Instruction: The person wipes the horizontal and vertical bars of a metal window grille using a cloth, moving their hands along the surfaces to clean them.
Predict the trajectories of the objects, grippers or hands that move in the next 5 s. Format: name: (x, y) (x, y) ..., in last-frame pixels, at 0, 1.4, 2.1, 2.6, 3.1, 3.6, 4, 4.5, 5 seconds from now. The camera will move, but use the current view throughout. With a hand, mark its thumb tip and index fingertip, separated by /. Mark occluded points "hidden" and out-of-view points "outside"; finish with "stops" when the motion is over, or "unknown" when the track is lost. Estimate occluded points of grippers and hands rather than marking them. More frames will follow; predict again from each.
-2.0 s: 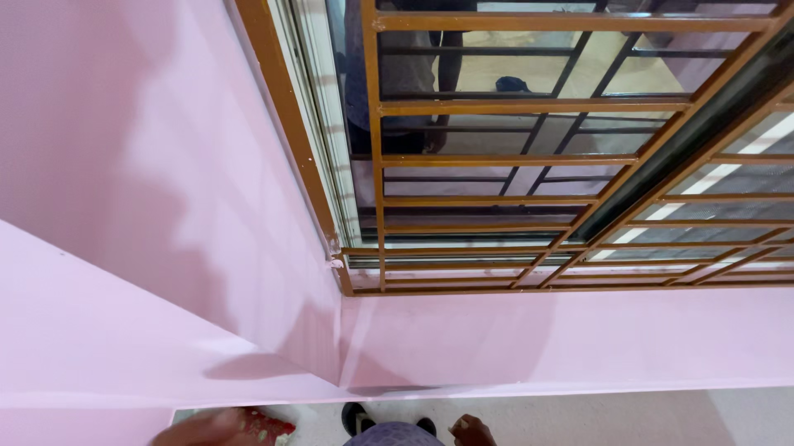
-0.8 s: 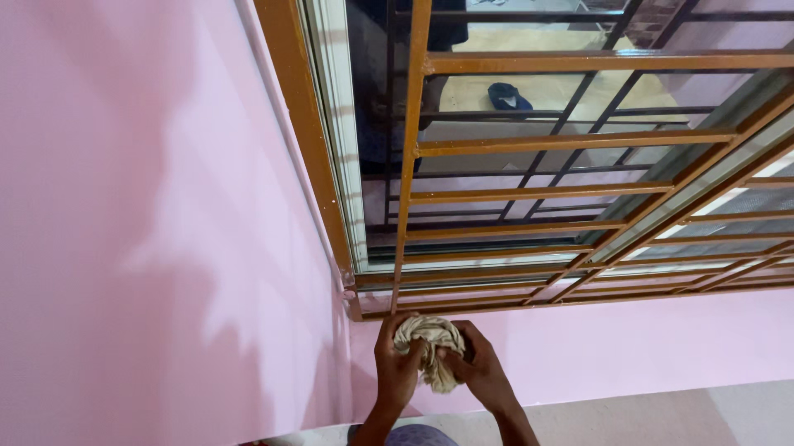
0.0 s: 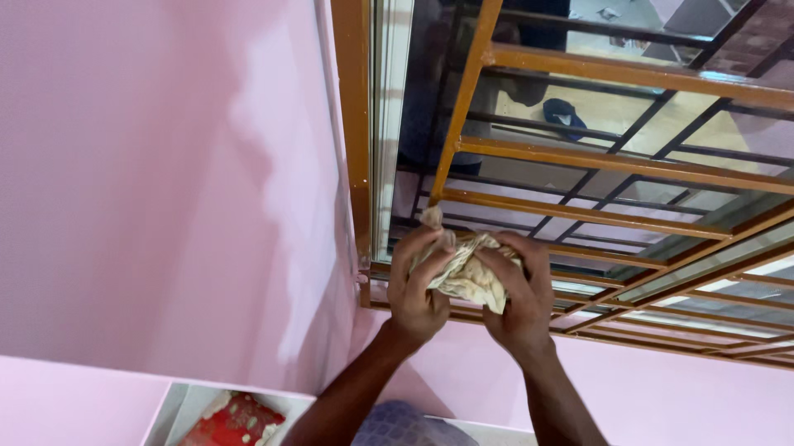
cream cloth: (466, 265) (736, 222) (715, 210) (619, 211) (524, 203) (559, 196) (685, 206) (706, 204) (659, 209)
left hand: (442, 266)/(449, 244) (707, 257)/(707, 237) (692, 238)/(686, 210) (593, 240)/(605, 194) (507, 228)/(516, 190) (536, 212)/(550, 181) (649, 220)/(661, 186) (675, 225)/(670, 215) (629, 231)/(645, 189)
right hand: (480, 273)/(479, 247) (729, 246)/(750, 227) (706, 226)/(735, 190) (611, 238)/(640, 214) (530, 221)/(539, 197) (560, 207)/(576, 194) (680, 222)/(699, 204) (698, 227)/(719, 212) (652, 227)/(674, 203)

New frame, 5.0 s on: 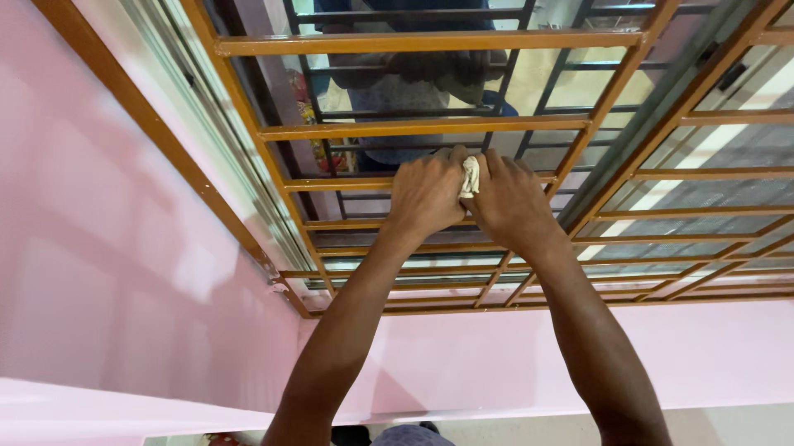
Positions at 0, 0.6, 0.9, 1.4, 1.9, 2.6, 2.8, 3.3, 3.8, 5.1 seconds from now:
cream cloth: (470, 177) (374, 196) (386, 183) (476, 192) (586, 197) (619, 141) (611, 163) (591, 193) (559, 222) (353, 212)
left hand: (457, 201)/(460, 161) (367, 211)/(363, 173) (379, 203)/(377, 169) (471, 211)/(462, 171) (573, 199)/(568, 188) (608, 158)/(596, 148) (587, 180)/(572, 172) (568, 191)/(575, 152) (543, 215)/(543, 187) (359, 232)/(342, 223)
right hand: (464, 194)/(475, 169) (375, 208)/(371, 184) (387, 200)/(386, 172) (475, 199)/(481, 179) (581, 187)/(582, 169) (621, 141)/(611, 123) (603, 169)/(593, 160) (578, 189)/(575, 177) (545, 219)/(539, 208) (361, 213)/(357, 218)

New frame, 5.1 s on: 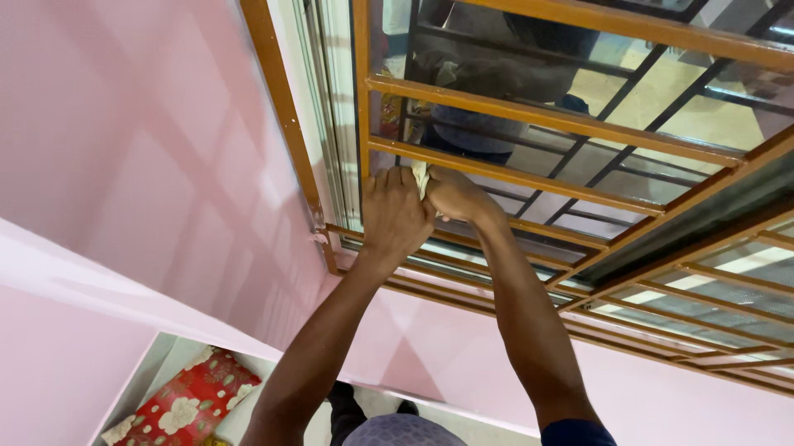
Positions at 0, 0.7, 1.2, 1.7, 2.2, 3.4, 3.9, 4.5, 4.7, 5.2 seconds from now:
cream cloth: (422, 180) (511, 229) (584, 225) (590, 232) (589, 234) (534, 215) (433, 196) (442, 183) (452, 178) (461, 200)
left hand: (423, 201)/(409, 188) (534, 238)/(510, 242) (574, 242)/(561, 237) (583, 230)/(581, 215) (574, 224)/(577, 213) (514, 231)/(528, 198) (441, 219)/(428, 181) (443, 208)/(438, 159) (451, 195)/(447, 169) (451, 207)/(464, 180)
right hand: (428, 183)/(420, 188) (540, 216)/(545, 210) (589, 228)/(602, 227) (585, 230)/(598, 222) (581, 236)/(595, 222) (530, 230)/(538, 217) (437, 223)/(451, 216) (443, 195)/(450, 204) (450, 192)/(463, 201) (463, 213)/(472, 184)

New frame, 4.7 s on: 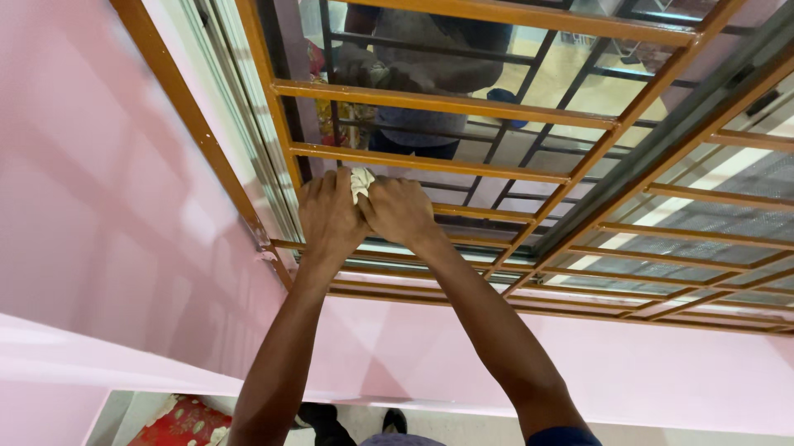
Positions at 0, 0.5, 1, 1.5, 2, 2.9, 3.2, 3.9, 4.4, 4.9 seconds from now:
cream cloth: (361, 185) (370, 205) (351, 213) (322, 234) (295, 225) (317, 232) (373, 241) (526, 250) (512, 255) (509, 252)
left hand: (363, 201)/(351, 177) (365, 213)/(368, 185) (356, 224)/(348, 206) (330, 257)/(320, 230) (298, 244)/(281, 211) (319, 221)/(319, 208) (365, 238)/(316, 215) (531, 245)/(515, 240) (523, 257)/(513, 233) (525, 259)/(520, 229)
right hand: (363, 199)/(380, 205) (373, 218)/(375, 187) (362, 233)/(361, 205) (338, 250)/(332, 225) (302, 230)/(304, 222) (321, 240)/(327, 227) (367, 245)/(372, 231) (494, 250)/(501, 242) stops

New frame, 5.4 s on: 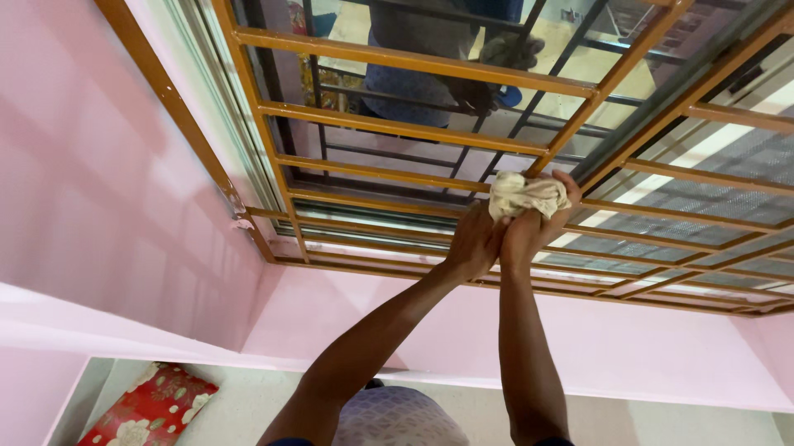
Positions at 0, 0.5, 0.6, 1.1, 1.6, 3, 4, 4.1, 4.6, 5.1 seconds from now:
cream cloth: (526, 197) (512, 173) (511, 173) (500, 206) (497, 228) (379, 134) (398, 201) (400, 211) (332, 211) (234, 193)
left hand: (509, 224)/(506, 200) (488, 192)/(502, 202) (488, 187)/(499, 207) (488, 218)/(489, 207) (478, 224)/(483, 201) (375, 135)/(395, 124) (397, 193)/(407, 171) (395, 196)/(405, 172) (318, 205)/(318, 178) (264, 196)/(252, 162)
right hand: (541, 196)/(554, 174) (510, 165)/(527, 153) (515, 168)/(523, 156) (486, 200)/(496, 187) (477, 222)/(483, 211) (369, 126)/(386, 95) (387, 191)/(396, 173) (392, 196)/(407, 184) (319, 191)/(338, 180) (257, 184)/(266, 164)

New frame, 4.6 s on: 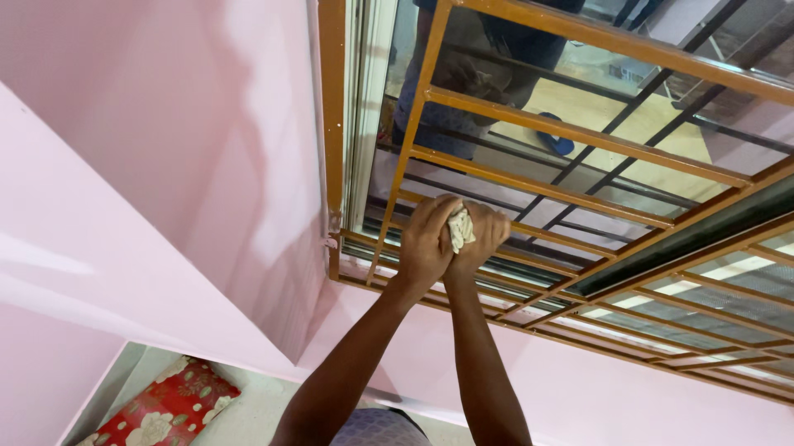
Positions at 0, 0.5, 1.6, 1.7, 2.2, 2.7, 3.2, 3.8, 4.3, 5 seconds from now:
cream cloth: (460, 229) (376, 200) (376, 221) (378, 219) (475, 234) (477, 244) (451, 235) (461, 232) (583, 250) (684, 288)
left hand: (447, 221)/(457, 197) (418, 207)/(410, 175) (427, 224)/(414, 189) (435, 227)/(422, 192) (523, 265)/(514, 223) (516, 272)/(506, 225) (486, 257)/(476, 218) (496, 244)/(483, 209) (641, 285)/(619, 251) (704, 278)/(676, 246)
right hand: (448, 209)/(467, 201) (390, 194)/(400, 177) (397, 222)/(413, 197) (402, 226)/(418, 200) (485, 247)/(505, 230) (488, 244)/(503, 234) (461, 233)/(473, 223) (461, 248)/(478, 221) (596, 265)/(615, 250) (672, 278)/(689, 277)

